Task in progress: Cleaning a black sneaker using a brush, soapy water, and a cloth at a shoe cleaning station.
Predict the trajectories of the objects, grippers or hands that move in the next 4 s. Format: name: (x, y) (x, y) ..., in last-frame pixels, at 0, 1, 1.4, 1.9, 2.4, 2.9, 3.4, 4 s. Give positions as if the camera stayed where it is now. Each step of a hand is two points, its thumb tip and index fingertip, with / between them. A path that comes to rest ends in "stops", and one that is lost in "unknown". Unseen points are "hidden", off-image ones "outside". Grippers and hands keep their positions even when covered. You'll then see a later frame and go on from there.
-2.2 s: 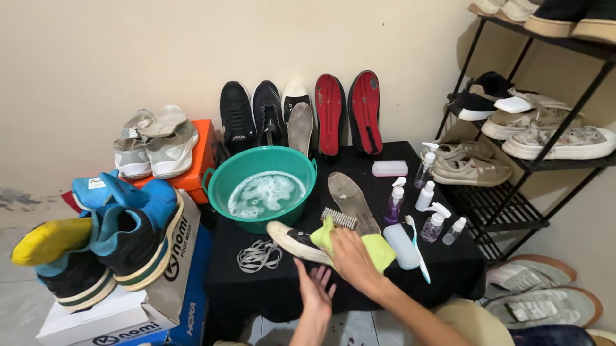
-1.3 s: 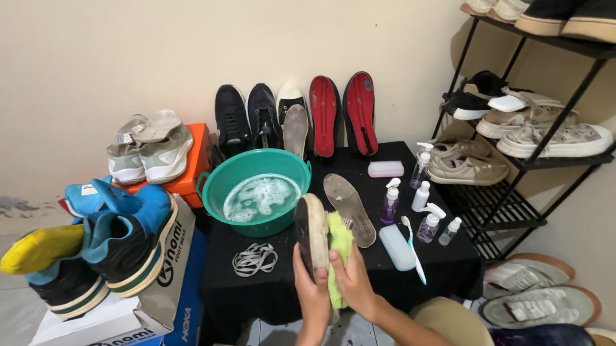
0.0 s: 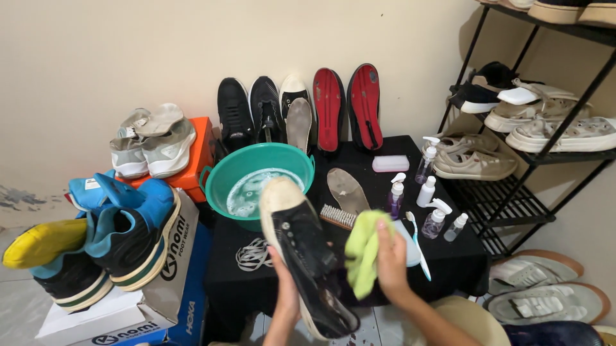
black canvas sneaker with white toe cap: (306, 258) (317, 264) (317, 262) (319, 263) (320, 250) (322, 255) (328, 271) (326, 269)
lime green cleaning cloth: (366, 250) (323, 257) (359, 247) (335, 258) (334, 281) (339, 299) (376, 234) (374, 248)
left hand: (268, 251)/(309, 234) (285, 257)/(308, 243) (282, 258)/(298, 246) (313, 264)/(322, 256) (315, 264)/(339, 266) (299, 257)/(322, 247) (301, 250)/(325, 241) (317, 254)/(326, 249)
right hand: (382, 227)/(368, 230) (333, 279)/(323, 252) (368, 248)/(366, 229) (340, 261)/(338, 236) (330, 263)/(333, 245) (341, 284)/(350, 270) (377, 235)/(392, 215) (392, 233)/(390, 209)

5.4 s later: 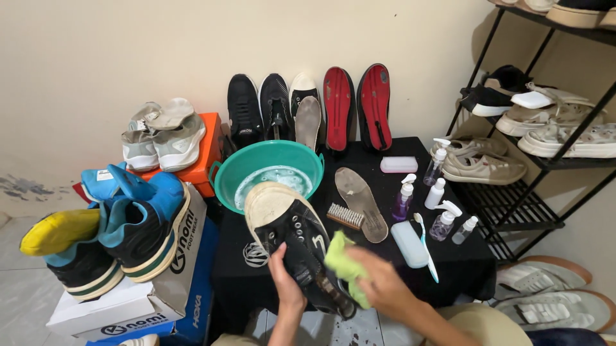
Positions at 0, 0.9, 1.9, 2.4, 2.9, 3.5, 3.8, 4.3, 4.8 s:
black canvas sneaker with white toe cap: (298, 250) (286, 146) (287, 157) stops
lime green cleaning cloth: (347, 266) (382, 261) (369, 265) (368, 265) (365, 265) (365, 267) (363, 268) stops
left hand: (278, 252)/(289, 246) (276, 159)/(281, 132) (282, 165)/(298, 142) (283, 170)/(298, 147) (283, 171)/(298, 150) (280, 171)/(296, 150) (280, 170)/(295, 149) (280, 172)/(295, 150) (275, 169)/(291, 145)
right hand: (363, 282)/(347, 253) (389, 246)/(373, 235) (376, 260)/(360, 252) (376, 265)/(358, 255) (376, 266)/(358, 259) (375, 268)/(357, 257) (372, 269)/(356, 257) stops

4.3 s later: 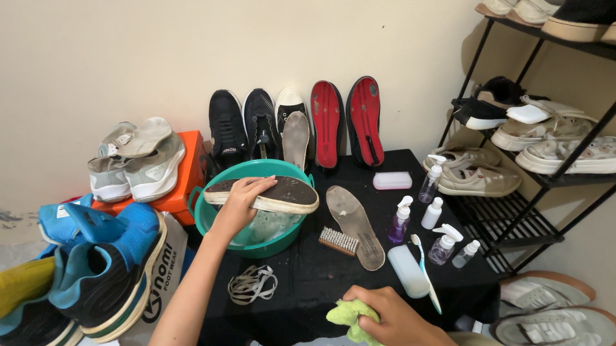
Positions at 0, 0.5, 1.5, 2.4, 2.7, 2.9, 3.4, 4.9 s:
black canvas sneaker with white toe cap: (263, 194) (263, 191) (218, 183) (268, 201) (261, 187) (250, 186) (218, 172) (264, 189)
left hand: (259, 204)/(275, 180) (254, 202)/(270, 175) (211, 182)/(214, 174) (262, 207)/(275, 189) (254, 197)/(256, 176) (242, 192)/(240, 175) (208, 171)/(203, 169) (257, 198)/(272, 175)

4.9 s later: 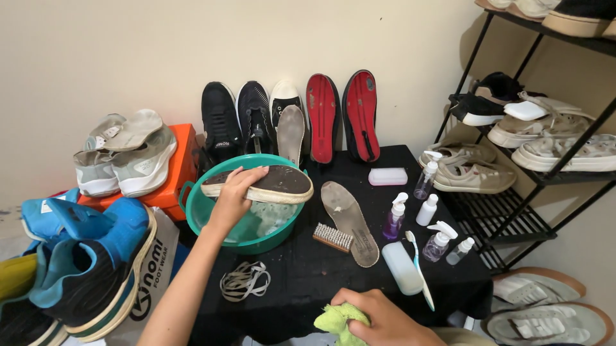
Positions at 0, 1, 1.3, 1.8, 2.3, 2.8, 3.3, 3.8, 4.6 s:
black canvas sneaker with white toe cap: (258, 185) (254, 182) (253, 183) (252, 181) (253, 180) (263, 175) (218, 173) (264, 280) (285, 283)
lime green cleaning cloth: (342, 323) (341, 323) (339, 323) (324, 318) (324, 314) (326, 310) (352, 280) (330, 271) (331, 286)
left hand: (251, 194)/(267, 171) (247, 193)/(264, 167) (248, 193)/(261, 169) (246, 189)/(260, 167) (244, 192)/(260, 167) (254, 184)/(265, 160) (209, 175)/(208, 171) (256, 288)/(264, 274) (266, 281)/(274, 268)
right hand: (360, 328)/(336, 312) (358, 325)/(335, 315) (355, 329)/(337, 316) (336, 327)/(321, 309) (336, 322)/(320, 306) (338, 319)/(325, 303) (357, 261)/(349, 243) (326, 278)/(329, 254) (323, 288)/(314, 259)

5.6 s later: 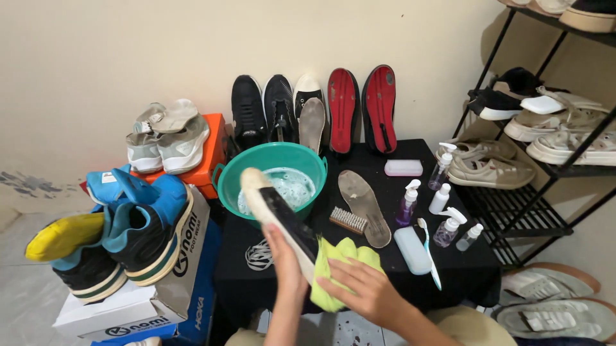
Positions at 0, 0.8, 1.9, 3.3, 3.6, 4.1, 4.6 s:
black canvas sneaker with white toe cap: (289, 229) (297, 239) (281, 239) (325, 260) (339, 273) (348, 280) (343, 263)
lime green cleaning cloth: (345, 270) (348, 292) (352, 281) (374, 263) (367, 266) (400, 245) (401, 248)
left hand: (270, 230)/(274, 217) (265, 240)/(297, 216) (250, 248)/(265, 213) (293, 245)/(315, 232) (312, 250)/(332, 255) (321, 253)/(331, 258) (322, 240)/(322, 248)
right hand: (333, 294)/(321, 280) (336, 301)/(340, 284) (340, 283)/(348, 259) (371, 251)/(368, 232) (355, 255)/(359, 246) (400, 216)/(397, 214) (406, 218)/(398, 213)

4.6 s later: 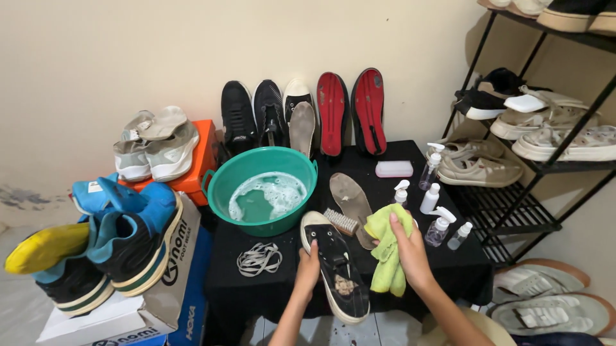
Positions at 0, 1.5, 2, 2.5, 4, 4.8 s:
lime green cleaning cloth: (389, 248) (331, 261) (338, 267) (317, 248) (336, 245) (337, 246)
left hand: (313, 244)/(314, 252) (309, 240)/(313, 251) (285, 233)/(297, 234) (269, 232)/(281, 226) (291, 242)/(293, 234) (288, 240)/(291, 234)
right hand: (393, 218)/(385, 214) (370, 221)/(343, 228) (405, 221)/(355, 237) (364, 248)/(366, 202) (379, 230)/(385, 218) (366, 244)/(385, 209)

